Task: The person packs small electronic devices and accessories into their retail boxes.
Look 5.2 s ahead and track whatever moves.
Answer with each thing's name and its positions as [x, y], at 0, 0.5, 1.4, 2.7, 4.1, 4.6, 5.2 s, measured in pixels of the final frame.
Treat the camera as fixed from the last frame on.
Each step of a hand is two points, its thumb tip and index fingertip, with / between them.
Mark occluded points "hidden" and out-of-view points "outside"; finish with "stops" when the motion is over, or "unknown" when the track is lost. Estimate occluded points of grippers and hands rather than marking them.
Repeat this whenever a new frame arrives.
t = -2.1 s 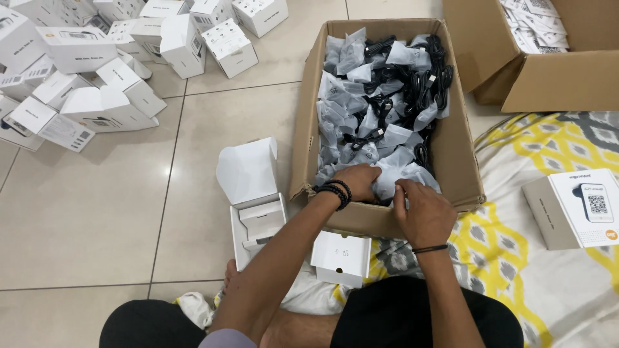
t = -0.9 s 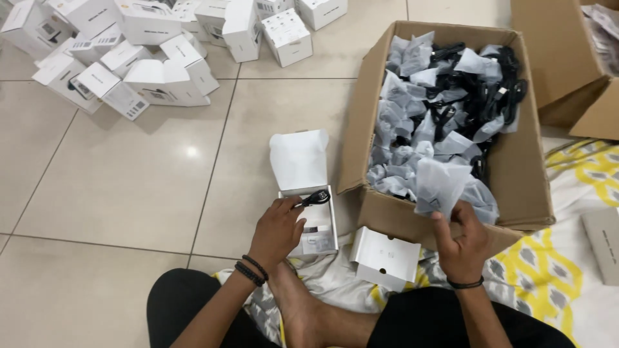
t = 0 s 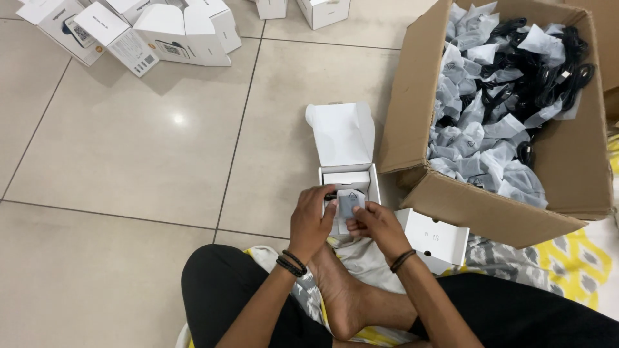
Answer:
white folded cardboard insert: [432, 239] [432, 239] [432, 239] [357, 198] [350, 197] stops
adapter in translucent plastic bag: [351, 203] [348, 190] [348, 186] hidden hidden hidden hidden
white retail box with QR code picture: hidden hidden hidden hidden [265, 163] [253, 170] [253, 170]
left hand: [335, 204]/[333, 187] [331, 209]/[329, 186] [332, 210]/[331, 191] [320, 227]/[326, 199] [300, 191]/[293, 159] [368, 213]/[371, 181] [359, 208]/[365, 172]
right hand: [358, 206]/[351, 212] [352, 187]/[350, 196] [352, 193]/[356, 180] [385, 204]/[393, 179] [375, 221]/[379, 186] [370, 219]/[374, 189] [366, 219]/[373, 195]

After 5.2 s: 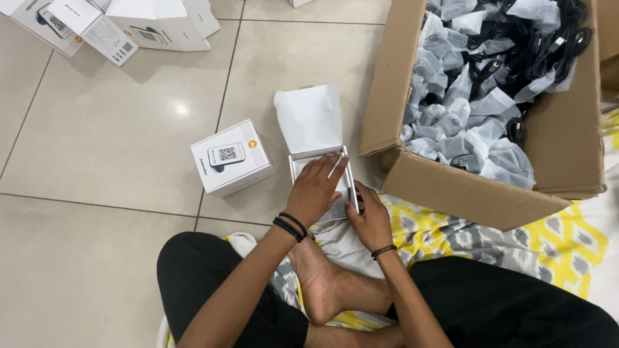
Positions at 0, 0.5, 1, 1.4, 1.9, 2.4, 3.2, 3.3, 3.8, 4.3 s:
white retail box with QR code picture: [324, 184] [325, 184] [327, 177] [333, 185] [337, 197] [322, 193] [366, 202] [446, 218] outside outside
left hand: [340, 195]/[345, 158] [305, 163]/[291, 138] [263, 133]/[288, 127] [305, 175]/[296, 151] [320, 199]/[306, 172] [276, 191]/[291, 167] [342, 235]/[315, 179] [391, 262]/[362, 189] outside [340, 155]/[344, 125]
right hand: [348, 206]/[356, 182] [344, 182]/[360, 155] [383, 117]/[358, 121] [369, 159]/[356, 155] [358, 199]/[369, 170] [389, 189]/[370, 170] [395, 228]/[411, 179] [463, 265]/[500, 214] outside [462, 172]/[474, 151]

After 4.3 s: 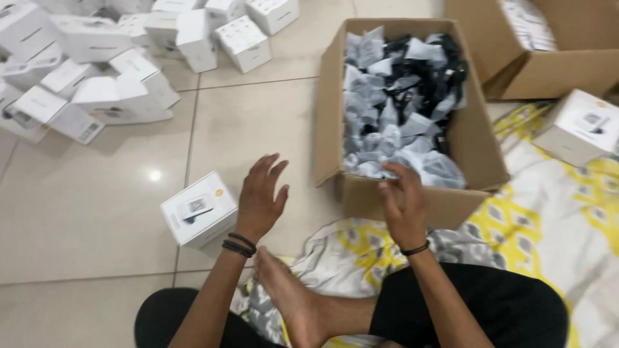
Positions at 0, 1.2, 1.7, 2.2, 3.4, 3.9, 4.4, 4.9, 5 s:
white retail box with QR code picture: [199, 210] [267, 211] [271, 212] [257, 195] [282, 221] [283, 212] stops
white folded cardboard insert: hidden hidden hidden hidden [282, 215] [289, 207] [223, 186] [202, 220] [202, 220]
left hand: [287, 188]/[284, 162] [226, 215]/[228, 200] [244, 227]/[245, 221] [247, 224]/[250, 228] [279, 182]/[279, 166] [284, 221]/[276, 202] [223, 206]/[194, 187] [257, 210]/[245, 192] [288, 199]/[281, 182]
right hand: [385, 183]/[389, 165] [301, 216]/[294, 218] [313, 211]/[304, 196] [291, 241]/[289, 238] [292, 258]/[294, 243] [289, 255]/[293, 245] [286, 256]/[291, 245] [286, 261]/[291, 233] [293, 263]/[293, 235]

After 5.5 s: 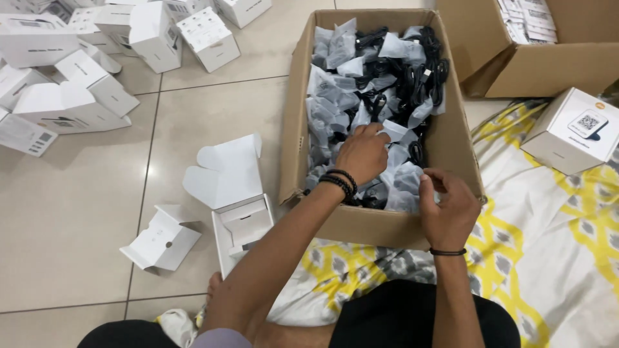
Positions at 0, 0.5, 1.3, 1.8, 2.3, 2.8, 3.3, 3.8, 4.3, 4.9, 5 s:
white folded cardboard insert: [161, 241] [161, 241] [161, 241] [161, 241] [161, 241] [161, 241] [161, 241] [161, 241] [164, 236] [246, 235] [248, 235]
coiled black USB cable: [377, 106] [377, 106] [379, 103] [282, 180] [232, 239] [235, 239] [233, 238] [233, 233] [248, 227] hidden hidden
adapter in translucent plastic bag: [411, 184] [418, 176] [446, 150] [419, 159] [283, 238] [245, 253] [257, 224] [260, 217] [247, 224] hidden hidden
left hand: [383, 150]/[385, 143] [382, 148]/[384, 138] [379, 115]/[376, 91] [278, 192]/[271, 182] [230, 242]/[222, 227] [228, 250]/[233, 234] [228, 246]/[224, 224] [228, 246]/[222, 223] [147, 269]/[119, 262] [204, 276]/[203, 245] [210, 273]/[211, 246]
right hand: [425, 175]/[429, 171] [417, 168]/[426, 159] [425, 164]/[450, 165] [403, 179]/[422, 173] [285, 269]/[289, 244] [254, 262]/[258, 244] [258, 219]/[261, 228] [260, 216]/[264, 212] [183, 232]/[182, 210] [261, 247]/[266, 226] [264, 247]/[269, 226]

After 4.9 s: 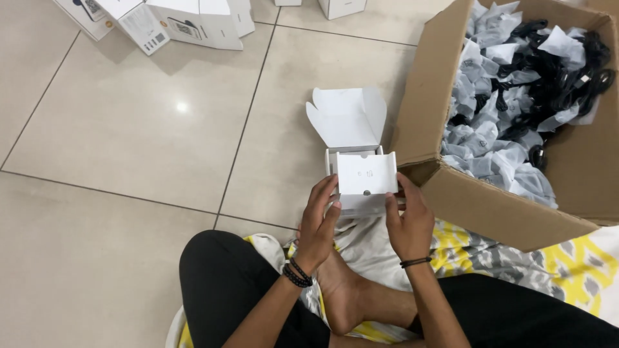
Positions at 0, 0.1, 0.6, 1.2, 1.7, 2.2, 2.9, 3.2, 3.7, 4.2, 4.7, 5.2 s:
white retail box with QR code picture: [354, 182] [354, 182] [355, 179] [355, 175] [359, 182] [359, 193] [352, 177] [364, 178] [358, 167] [357, 165] [416, 181] outside
white folded cardboard insert: [367, 179] [364, 180] [357, 174] [354, 173] [355, 198] hidden hidden hidden hidden hidden hidden hidden
left hand: [338, 202]/[336, 175] [338, 202]/[337, 179] [347, 189]/[349, 159] [316, 122]/[331, 123] [304, 158]/[327, 154] [339, 179]/[331, 165] [317, 178]/[327, 164] [322, 184]/[331, 159] [331, 181]/[329, 167] [332, 157]/[331, 156] [450, 213]/[429, 183] outside
right hand: [390, 193]/[398, 175] [388, 194]/[396, 176] [375, 206]/[390, 174] [398, 118]/[380, 124] [422, 154]/[393, 156] [390, 180]/[389, 166] [399, 184]/[389, 172] [418, 187]/[402, 164] [401, 188]/[394, 172] [388, 170]/[396, 155] [511, 239]/[511, 209] outside

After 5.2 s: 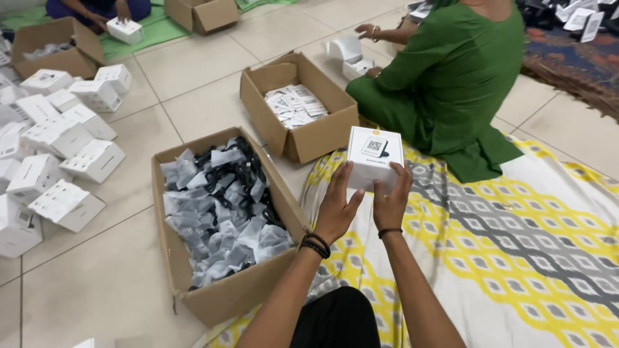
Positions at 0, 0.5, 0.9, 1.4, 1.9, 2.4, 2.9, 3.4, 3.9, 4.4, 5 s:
white retail box with QR code picture: [85, 344] [85, 344] [85, 344] outside outside [155, 320] [136, 331] [138, 340] [155, 345] [153, 347] [159, 344]
white folded cardboard insert: hidden hidden hidden hidden hidden hidden hidden hidden [150, 343] [151, 339] outside
left hand: [357, 191]/[344, 163] [267, 241]/[261, 221] [106, 341]/[88, 325] outside outside outside outside outside [140, 335]/[138, 331] outside/[138, 345] outside
right hand: [374, 184]/[391, 167] [302, 219]/[303, 207] [151, 303]/[149, 291] outside/[117, 334] outside/[167, 322] [197, 336]/[198, 335] outside outside outside outside outside

